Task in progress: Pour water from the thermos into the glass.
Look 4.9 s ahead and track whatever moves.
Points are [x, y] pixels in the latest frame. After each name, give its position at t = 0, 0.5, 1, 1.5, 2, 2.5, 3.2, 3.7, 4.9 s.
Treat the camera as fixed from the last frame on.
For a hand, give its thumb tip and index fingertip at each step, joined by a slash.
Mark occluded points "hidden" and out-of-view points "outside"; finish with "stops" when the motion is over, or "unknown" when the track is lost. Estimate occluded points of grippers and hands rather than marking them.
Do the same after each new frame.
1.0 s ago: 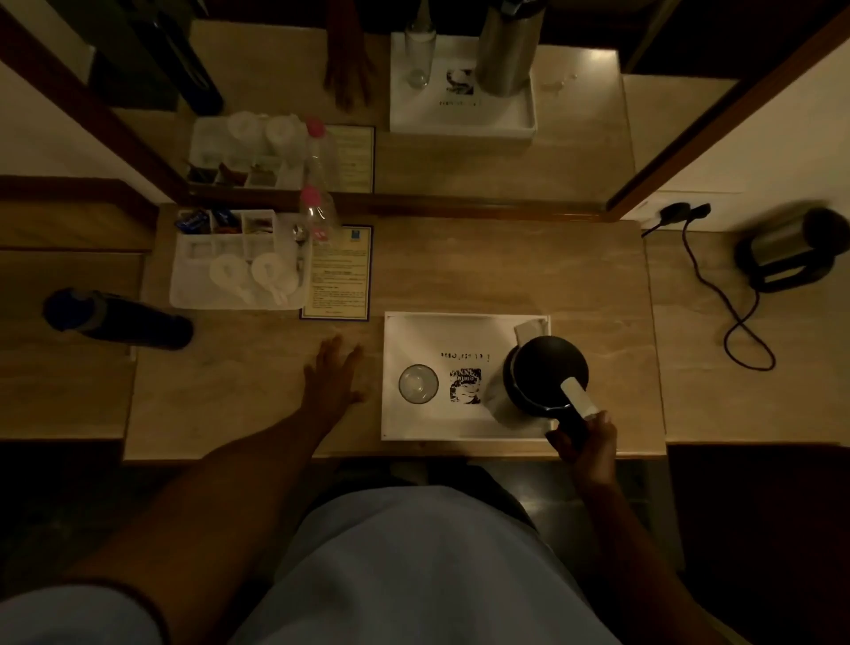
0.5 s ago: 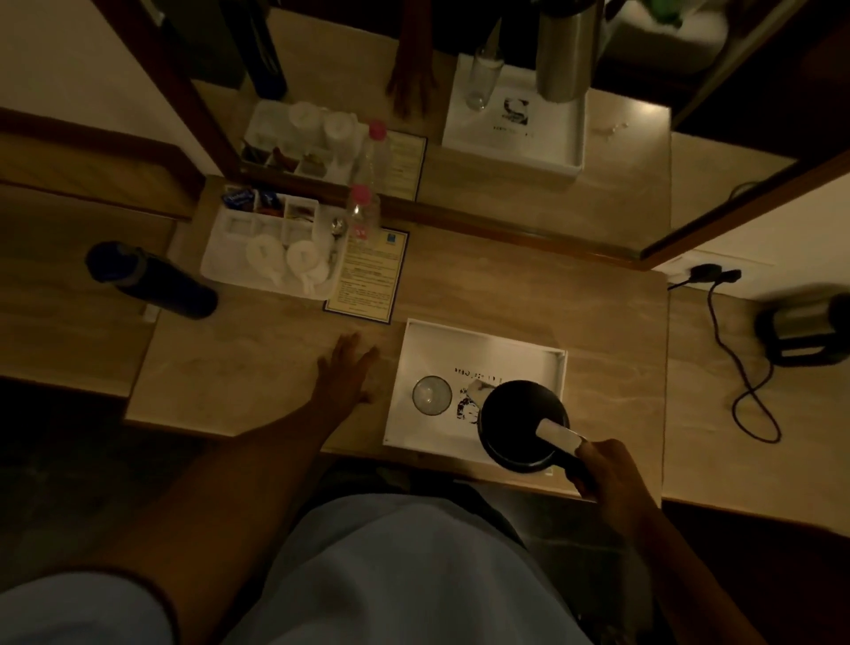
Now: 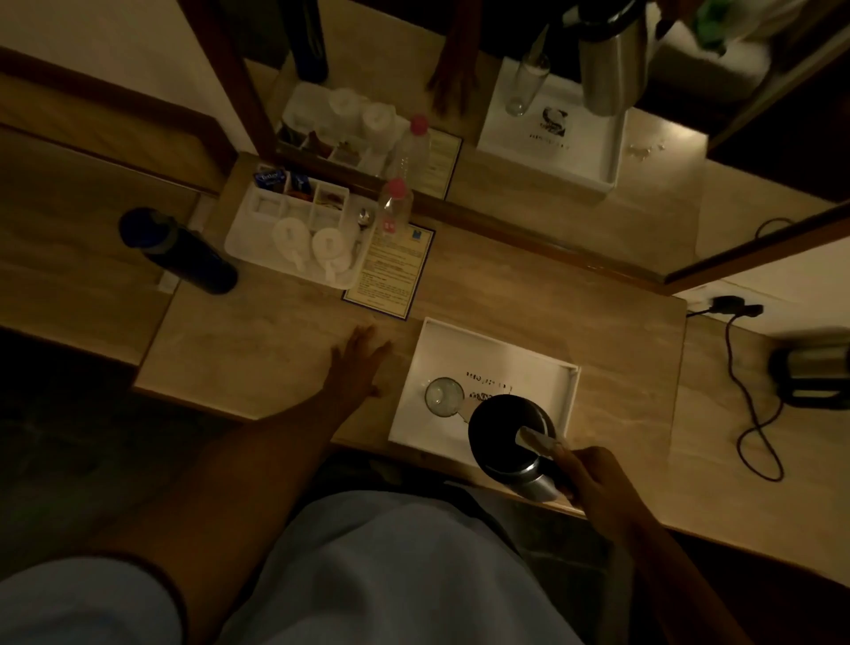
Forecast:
right hand: [556, 442]/[558, 494] [534, 432]/[540, 483] [519, 412]/[527, 461] [510, 410]/[531, 456] [509, 407]/[522, 454] [507, 403]/[527, 456] [507, 404]/[525, 454] [507, 405]/[525, 454] [502, 402]/[521, 443]

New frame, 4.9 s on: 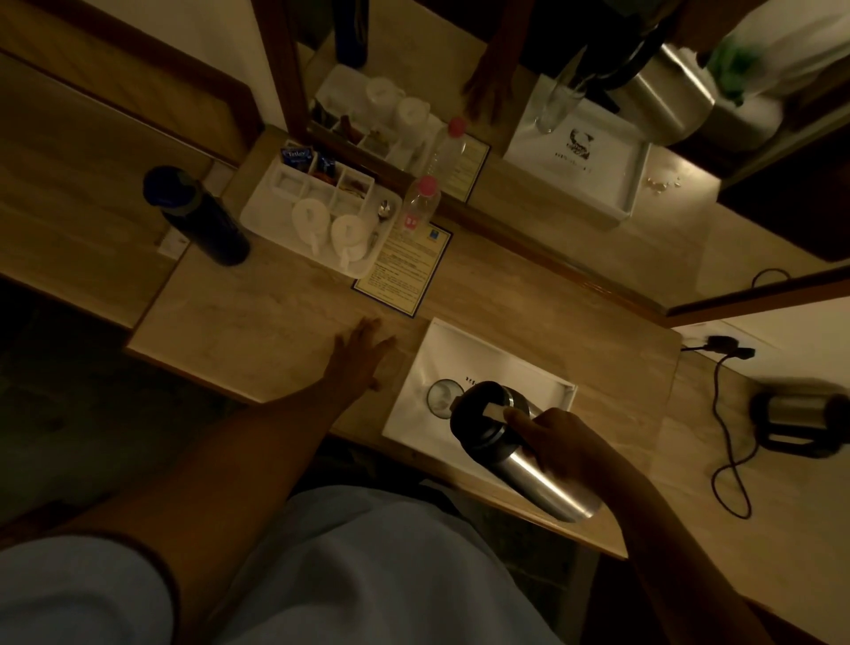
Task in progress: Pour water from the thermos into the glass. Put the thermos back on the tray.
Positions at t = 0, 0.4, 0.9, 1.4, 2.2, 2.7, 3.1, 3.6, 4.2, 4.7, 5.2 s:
steel thermos with black lid: [521, 450] [521, 446] [521, 446] [520, 444] [517, 443] [516, 442] [516, 443] [519, 442] [511, 442] stops
right hand: [509, 412]/[522, 454] [513, 409]/[508, 432] [506, 407]/[521, 449] [506, 412]/[514, 439] [494, 402]/[510, 439] [499, 399]/[516, 446] [499, 400]/[513, 445] [499, 400]/[518, 446] [506, 409]/[522, 456] [530, 434]/[537, 484] [554, 449]/[544, 490]

